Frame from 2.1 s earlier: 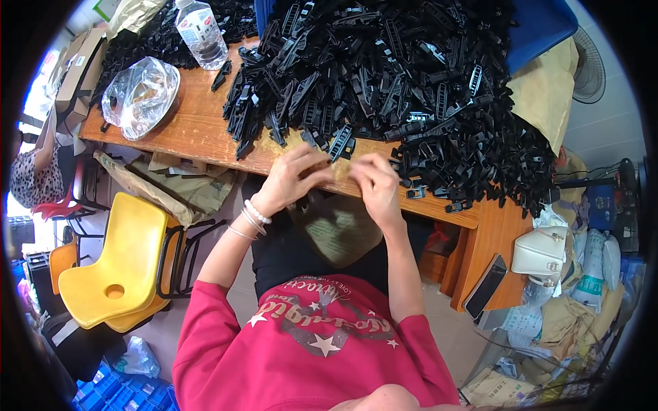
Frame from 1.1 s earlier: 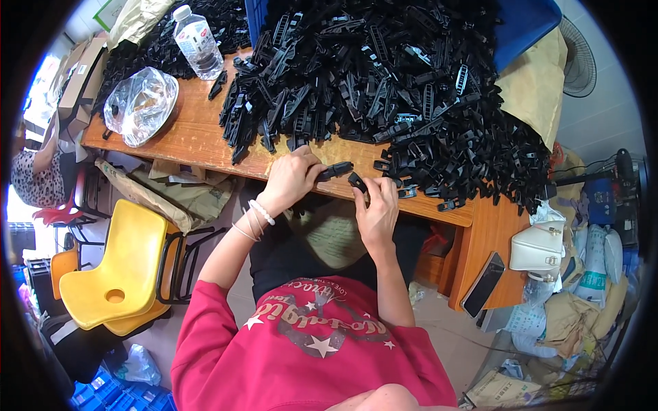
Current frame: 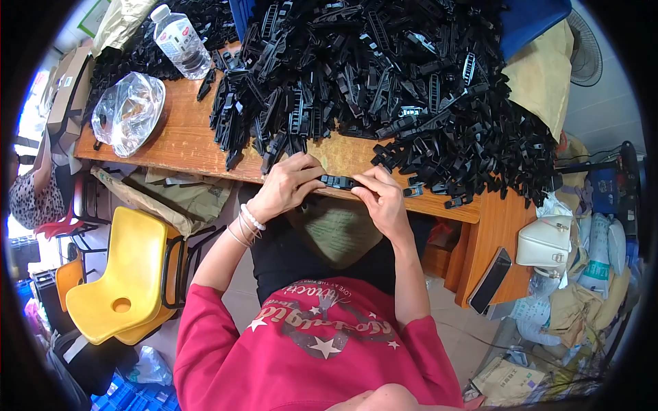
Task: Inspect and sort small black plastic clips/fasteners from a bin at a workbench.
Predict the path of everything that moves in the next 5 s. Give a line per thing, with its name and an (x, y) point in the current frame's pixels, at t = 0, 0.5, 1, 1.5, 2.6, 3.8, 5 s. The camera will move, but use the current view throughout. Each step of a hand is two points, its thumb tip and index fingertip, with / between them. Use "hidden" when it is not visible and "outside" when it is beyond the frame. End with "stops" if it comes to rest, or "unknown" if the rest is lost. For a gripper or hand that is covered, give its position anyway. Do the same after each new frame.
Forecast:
long black plastic clip: (269, 160) (297, 172) (322, 184) (323, 185) hidden hidden hidden
small black plastic clip: hidden (377, 155) (350, 175) (341, 188) hidden hidden hidden
small black plastic clip: hidden hidden hidden hidden hidden (380, 150) (353, 148)
left hand: (321, 187)/(323, 176) (293, 177)/(281, 166) (307, 189)/(306, 176) (313, 189)/(315, 177) (292, 170)/(301, 154) (320, 184)/(321, 172) (317, 186)/(317, 171)
right hand: (352, 189)/(352, 177) (374, 168)/(378, 164) (355, 181)/(354, 168) (342, 197)/(346, 179) (381, 171)/(387, 163) (354, 190)/(354, 176) (351, 156)/(357, 150)

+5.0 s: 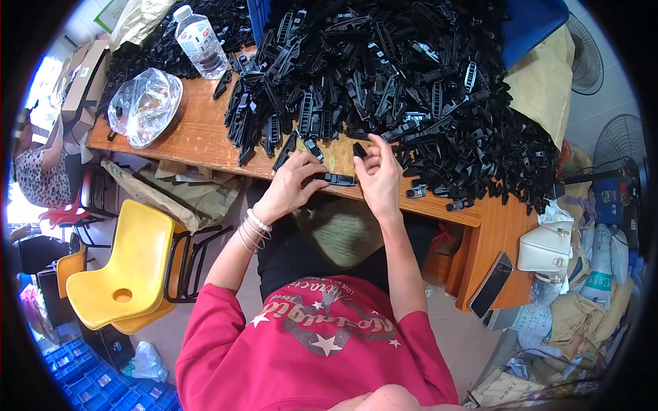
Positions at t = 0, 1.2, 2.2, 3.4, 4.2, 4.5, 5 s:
long black plastic clip: (313, 149) (319, 157) (336, 176) hidden hidden hidden hidden
small black plastic clip: hidden (395, 152) (357, 172) hidden hidden hidden hidden
long black plastic clip: (285, 152) (285, 152) (285, 152) (320, 160) (351, 177) stops
small black plastic clip: hidden hidden (416, 192) (407, 187) (371, 183) (367, 181) (359, 182)
left hand: (324, 185)/(325, 171) (318, 163)/(319, 147) (325, 180)/(325, 168) (307, 178)/(307, 162) (337, 180)/(342, 167) (336, 181)/(338, 171) (340, 185)/(346, 174)
right hand: (357, 159)/(363, 153) (391, 159)/(397, 152) (355, 178)/(350, 163) (406, 193)/(410, 189) (371, 192)/(377, 178) (370, 191)/(373, 178) (361, 191)/(361, 177)

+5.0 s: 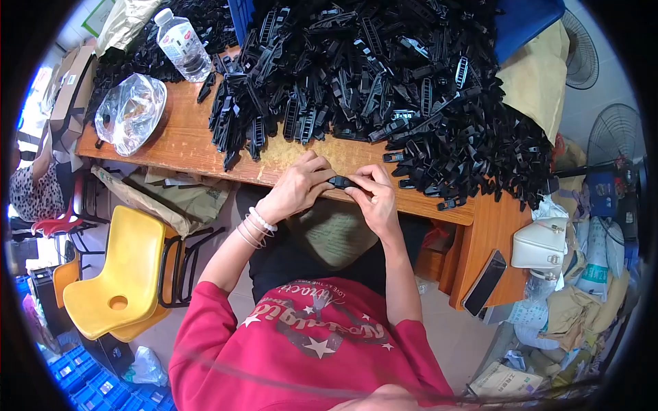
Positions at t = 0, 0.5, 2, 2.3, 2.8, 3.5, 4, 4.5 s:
small black plastic clip: hidden (408, 181) (376, 168) (367, 167) (346, 182) hidden hidden hidden
long black plastic clip: hidden hidden hidden hidden hidden hidden (345, 171) (353, 184)
small black plastic clip: hidden hidden hidden hidden (372, 157) (371, 168) (367, 187) (369, 190)
left hand: (328, 186)/(333, 175) (298, 149)/(316, 127) (323, 179)/(322, 166) (321, 181)/(324, 168) (326, 184)/(331, 172) (353, 150)/(346, 139) (338, 174)/(345, 159) (338, 182)/(343, 170)
right hand: (350, 192)/(350, 177) (410, 185)/(415, 171) (373, 176)/(386, 176) (364, 173)/(376, 168) (353, 187)/(354, 175) (363, 174)/(368, 163) (368, 195)/(375, 183) (370, 199)/(375, 187)

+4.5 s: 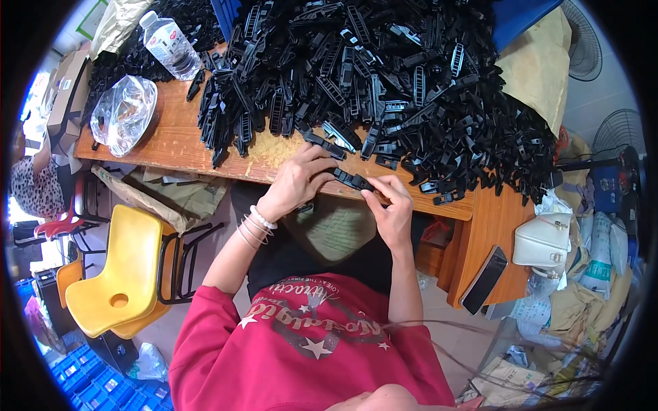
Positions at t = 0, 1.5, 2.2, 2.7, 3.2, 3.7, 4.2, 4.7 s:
long black plastic clip: (325, 145) (336, 175) hidden hidden hidden hidden hidden hidden
small black plastic clip: (387, 162) (351, 179) hidden hidden hidden hidden hidden hidden
long black plastic clip: hidden hidden (340, 159) (339, 176) (347, 177) (345, 178) (342, 180) (345, 187)
small black plastic clip: hidden hidden (386, 151) (378, 160) (376, 168) (364, 183) (357, 184) (360, 190)
left hand: (329, 177)/(334, 164) (326, 179)/(328, 167) (329, 165)/(336, 152) (331, 181)/(332, 167) (332, 181)/(335, 166) (331, 182)/(334, 169) (330, 183)/(336, 171) (328, 194)/(338, 182)
right hand: (363, 193)/(369, 180) (357, 186)/(359, 173) (382, 168)/(381, 152) (372, 167)/(384, 153) (374, 174)/(384, 163) (366, 191)/(369, 178) (347, 188)/(357, 173) (346, 195)/(356, 178)

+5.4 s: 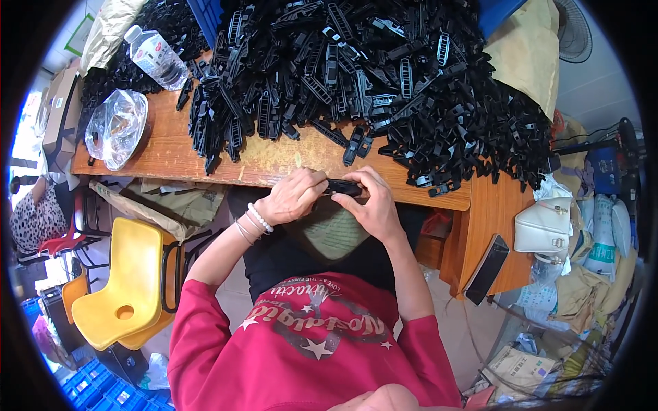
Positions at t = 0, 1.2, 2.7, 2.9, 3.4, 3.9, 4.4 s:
long black plastic clip: (330, 133) (330, 133) (337, 179) (336, 182) hidden hidden hidden
small black plastic clip: hidden (365, 148) (356, 180) (347, 184) hidden hidden hidden
long black plastic clip: (353, 146) (353, 146) (353, 146) (353, 146) (353, 161) (336, 168) (333, 171)
small black plastic clip: hidden hidden (386, 152) (386, 152) (383, 150) (368, 167) (346, 172)
left hand: (313, 198)/(326, 183) (324, 187)/(329, 175) (322, 184)/(326, 171) (326, 186)/(330, 174) (346, 163)/(362, 147) (322, 173)/(323, 159) (326, 178)/(328, 164)
right hand: (335, 196)/(343, 178) (346, 190)/(347, 176) (358, 188)/(360, 175) (353, 188)/(354, 176) (385, 155)/(387, 149) (368, 168)/(374, 156) (348, 178)/(350, 165)

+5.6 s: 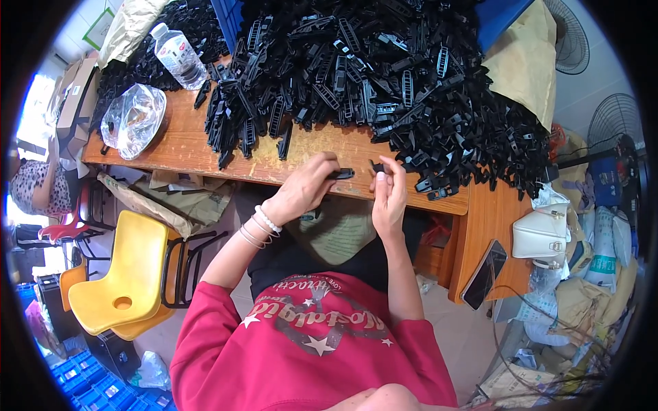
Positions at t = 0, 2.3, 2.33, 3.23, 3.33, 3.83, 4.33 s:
long black plastic clip: (285, 142) (313, 154) (311, 153) (338, 175) (336, 176) hidden hidden
small black plastic clip: hidden (444, 193) (445, 195) (364, 176) (357, 179) hidden hidden
long black plastic clip: hidden hidden hidden (278, 116) (278, 116) (278, 116) (285, 130)
left hand: (333, 185)/(335, 169) (311, 159)/(313, 149) (308, 159)/(311, 148) (324, 179)/(326, 166) (324, 180)/(326, 168) (323, 178)/(322, 169) (292, 133)/(283, 118)
right hand: (373, 176)/(377, 162) (440, 190)/(446, 181) (441, 190)/(447, 182) (362, 187)/(365, 169) (356, 188)/(359, 172) (357, 190)/(356, 182) (422, 203)/(424, 198)

